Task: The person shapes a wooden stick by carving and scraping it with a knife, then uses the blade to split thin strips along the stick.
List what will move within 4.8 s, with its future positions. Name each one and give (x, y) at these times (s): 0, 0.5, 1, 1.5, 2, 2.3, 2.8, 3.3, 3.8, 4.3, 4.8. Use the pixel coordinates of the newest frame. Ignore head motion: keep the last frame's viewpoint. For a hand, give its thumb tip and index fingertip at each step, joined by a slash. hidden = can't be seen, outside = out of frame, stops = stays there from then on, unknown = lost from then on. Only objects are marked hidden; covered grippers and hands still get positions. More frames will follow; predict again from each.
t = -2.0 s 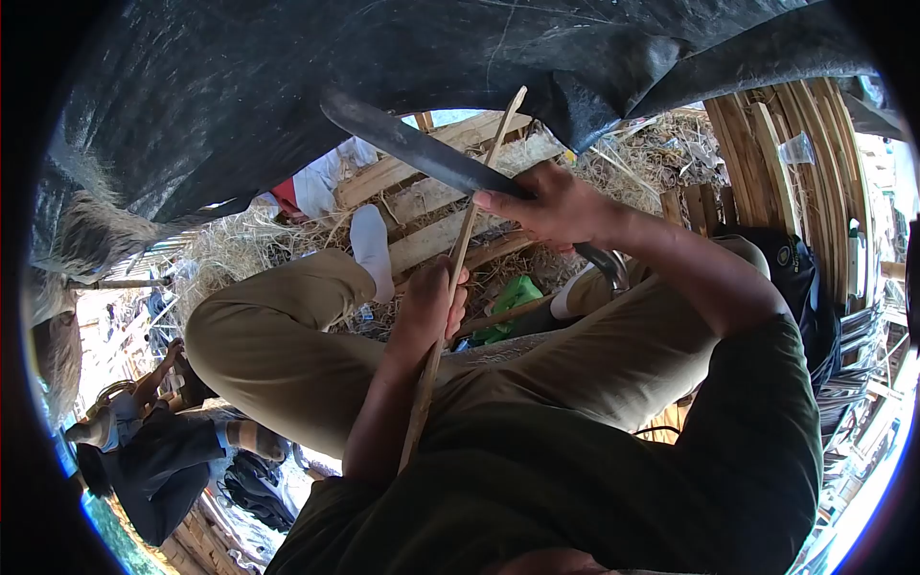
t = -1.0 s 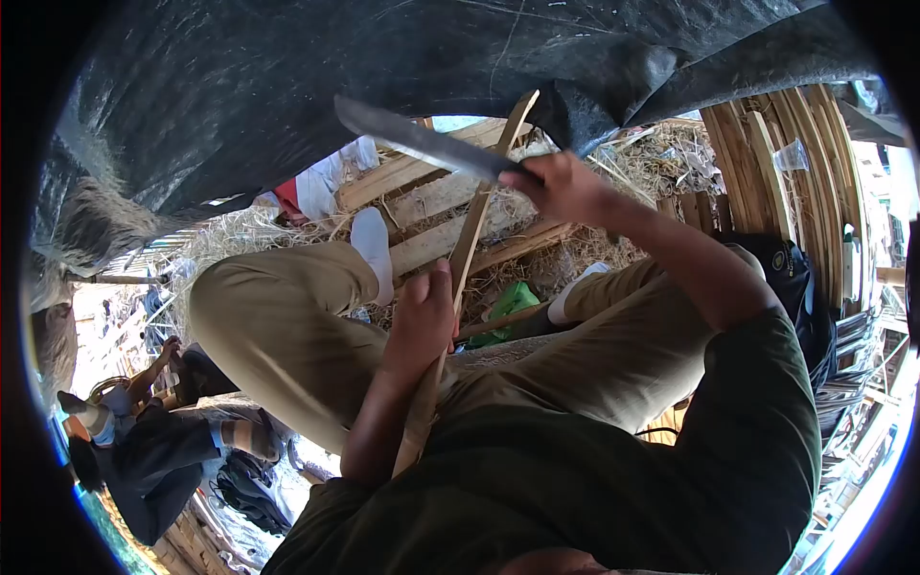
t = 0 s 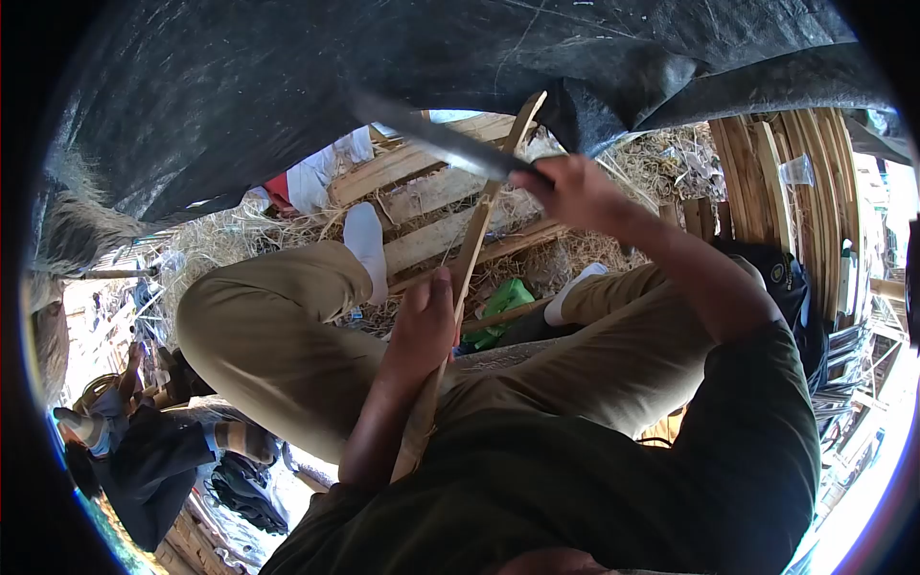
long machete-style knife: (489, 160) (481, 183) (496, 200) (519, 217) (618, 177) (595, 181) (538, 174) (527, 148) (513, 151) (491, 171) (509, 151)
long thin wooden stick: (460, 282) (465, 280) (472, 285) (471, 293) (477, 303) (489, 316) (486, 330) (475, 307) (475, 287) (469, 269) (466, 271)
left hand: (445, 272)/(464, 300) (447, 271)/(466, 297) (461, 270)/(477, 297) (465, 268)/(483, 292) (471, 285)/(484, 304) (480, 305)/(495, 329) (484, 299)/(500, 326) (461, 292)/(482, 317) (465, 282)/(477, 307) (450, 270)/(471, 301) (451, 272)/(470, 298)
right hand: (517, 180)/(537, 190) (512, 204)/(531, 204) (503, 227)/(533, 230) (525, 243)/(572, 276) (609, 231)/(627, 225) (609, 220)/(612, 219) (572, 195)/(575, 193) (544, 189)/(547, 186) (535, 169)/(550, 176) (511, 191)/(525, 196) (524, 172)/(538, 183)

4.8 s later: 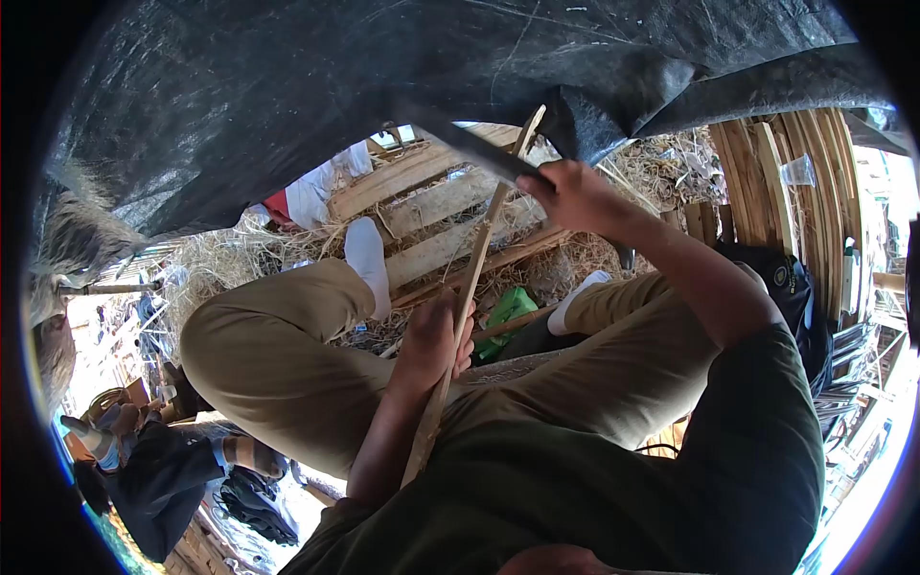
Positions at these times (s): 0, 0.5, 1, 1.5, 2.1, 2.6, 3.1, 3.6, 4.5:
long machete-style knife: (507, 167) (473, 213) (505, 174) (461, 244) (471, 212) (501, 178) (462, 248) (473, 267) (543, 220)
long thin wooden stick: (467, 290) (468, 291) (465, 290) (467, 293) (464, 289) (463, 292) (469, 295) (482, 301) (476, 315)
left hand: (452, 292)/(472, 317) (459, 300)/(469, 323) (453, 291)/(468, 317) (454, 293)/(471, 318) (456, 297)/(467, 318) (456, 297)/(467, 316) (458, 293)/(472, 315) (471, 297)/(483, 314) (470, 294)/(486, 312)
right hand: (523, 188)/(537, 197) (499, 233)/(512, 236) (520, 195)/(535, 206) (491, 263)/(511, 261) (504, 222)/(519, 232) (518, 195)/(538, 207) (487, 272)/(508, 266) (490, 294)/(517, 293) (527, 247)/(551, 260)

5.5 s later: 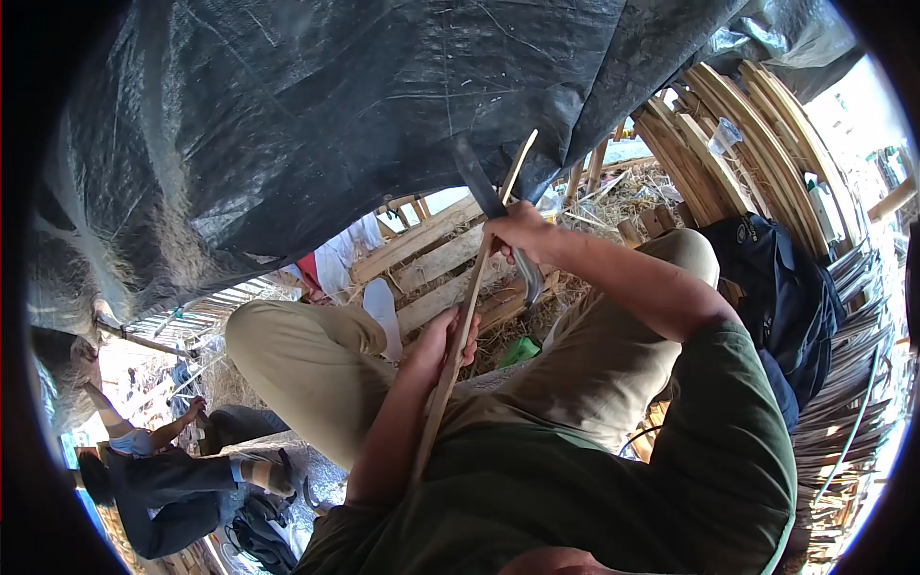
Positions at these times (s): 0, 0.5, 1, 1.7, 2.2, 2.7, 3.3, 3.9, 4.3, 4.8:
long machete-style knife: (493, 208) (498, 197) (483, 199) (473, 162) (443, 179) (451, 179) (448, 186) (453, 176) (441, 189) (460, 168)
long thin wooden stick: (467, 306) (468, 308) (435, 303) (429, 256) (430, 229) stops
left hand: (457, 301)/(475, 320) (459, 306)/(477, 320) (444, 257)/(456, 270) (430, 236)/(442, 251) (421, 231)/(435, 254) (421, 233)/(435, 254) (423, 239)/(437, 261) (426, 244)/(442, 262) (429, 245)/(441, 263) (429, 239)/(438, 254)
right hand: (484, 230)/(489, 236) (486, 215)/(494, 222) (488, 206)/(510, 223) (486, 170)/(498, 170) (459, 182)/(479, 184) (463, 186)/(478, 189) (462, 185)/(478, 190) (464, 183)/(484, 193) (457, 191)/(472, 200) (469, 172)/(490, 185)

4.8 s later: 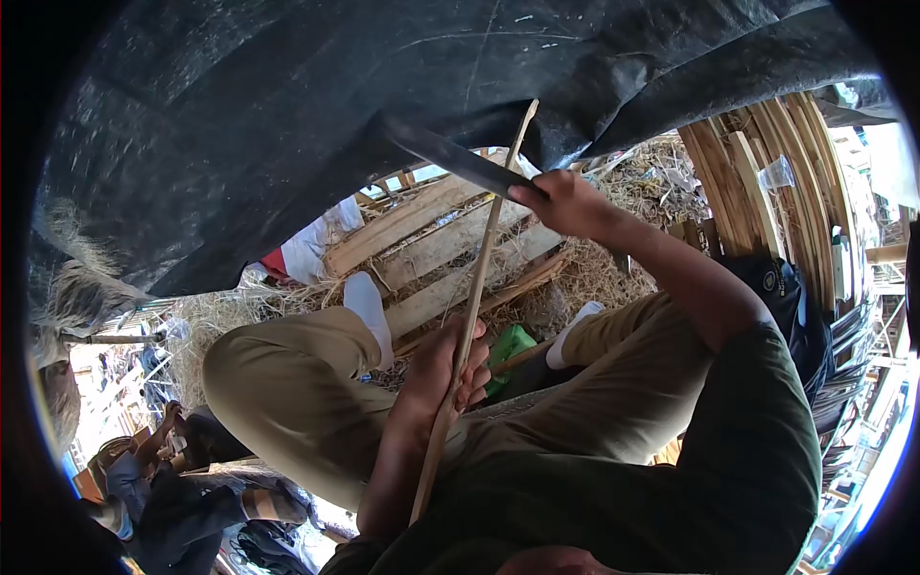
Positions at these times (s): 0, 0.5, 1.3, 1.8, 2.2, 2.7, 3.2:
long machete-style knife: (497, 178) (472, 226) (503, 198) (470, 236) (478, 219) (468, 251) (483, 225)
long thin wooden stick: (471, 306) (474, 310) (471, 319) (473, 323) (473, 321) (476, 320) (479, 326)
left hand: (468, 313)/(480, 337) (466, 315)/(483, 343) (468, 325)/(479, 346) (476, 330)/(482, 349) stops
right hand: (512, 191)/(536, 208) (498, 234)/(519, 244) (510, 215)/(532, 236) (499, 240)/(518, 249) (506, 232)/(524, 235) (509, 276)/(484, 256) (509, 241)/(530, 246)

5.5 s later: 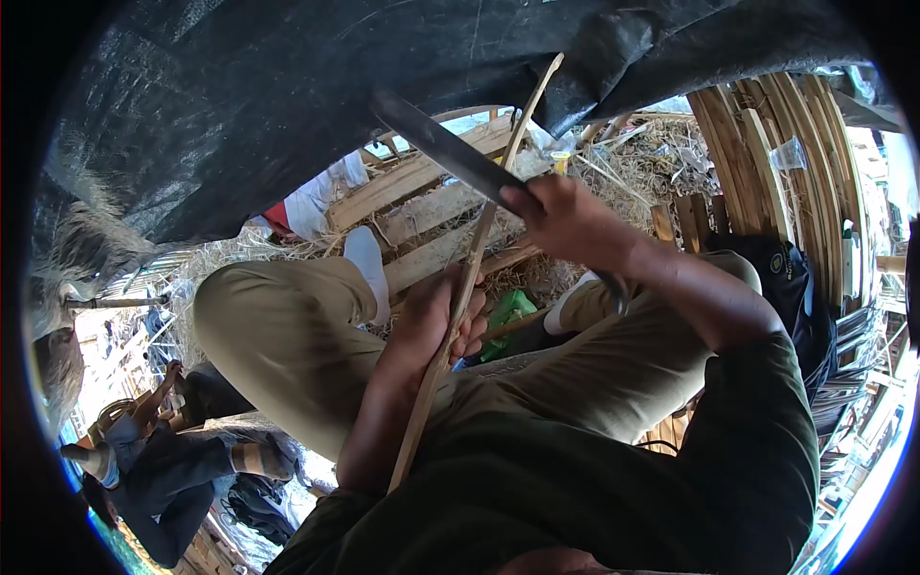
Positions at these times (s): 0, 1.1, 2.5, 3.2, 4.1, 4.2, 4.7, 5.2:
long machete-style knife: (492, 181) (488, 255) (501, 260) (468, 304) (460, 299) (458, 298) (516, 168) (497, 193)
long thin wooden stick: (470, 267) (481, 270) (481, 286) stops
left hand: (463, 266)/(482, 283) (477, 276)/(488, 307) (482, 274)/(494, 299) (465, 263)/(497, 282) (483, 284)/(490, 283) stops
right hand: (506, 221)/(515, 206) (485, 279)/(520, 317) (513, 314)/(526, 309) (480, 305)/(485, 360) (487, 300)/(517, 351) (491, 296)/(531, 347) (520, 185)/(548, 233) (518, 207)/(538, 216)

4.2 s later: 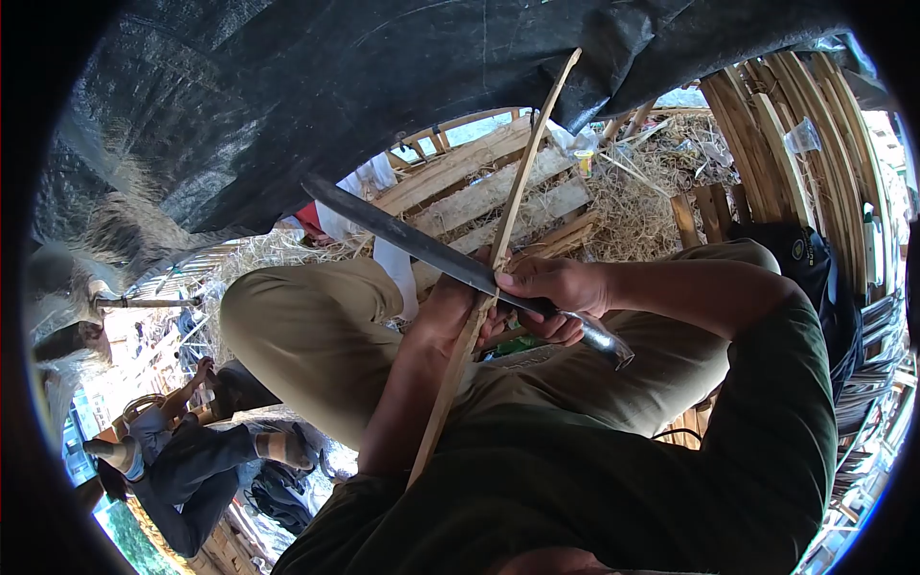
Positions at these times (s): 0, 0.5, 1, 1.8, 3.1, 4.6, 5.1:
long machete-style knife: (471, 272) (519, 149) (508, 178) (479, 272) (494, 267) (506, 140) (499, 127)
long thin wooden stick: (496, 266) (496, 261) (493, 264) (493, 266) (491, 265) (471, 253) (472, 246)
left hand: (497, 257)/(507, 262) (499, 257)/(508, 270) (496, 258)/(505, 267) (480, 246)/(512, 259) (483, 244)/(511, 255) (471, 258)/(474, 277) (465, 250)/(471, 273)
right hand: (502, 269)/(542, 320) (523, 164)/(554, 209) (527, 189)/(549, 199) (481, 291)/(510, 318) (504, 272)/(519, 311) (523, 156)/(542, 164) (521, 136)/(542, 143)

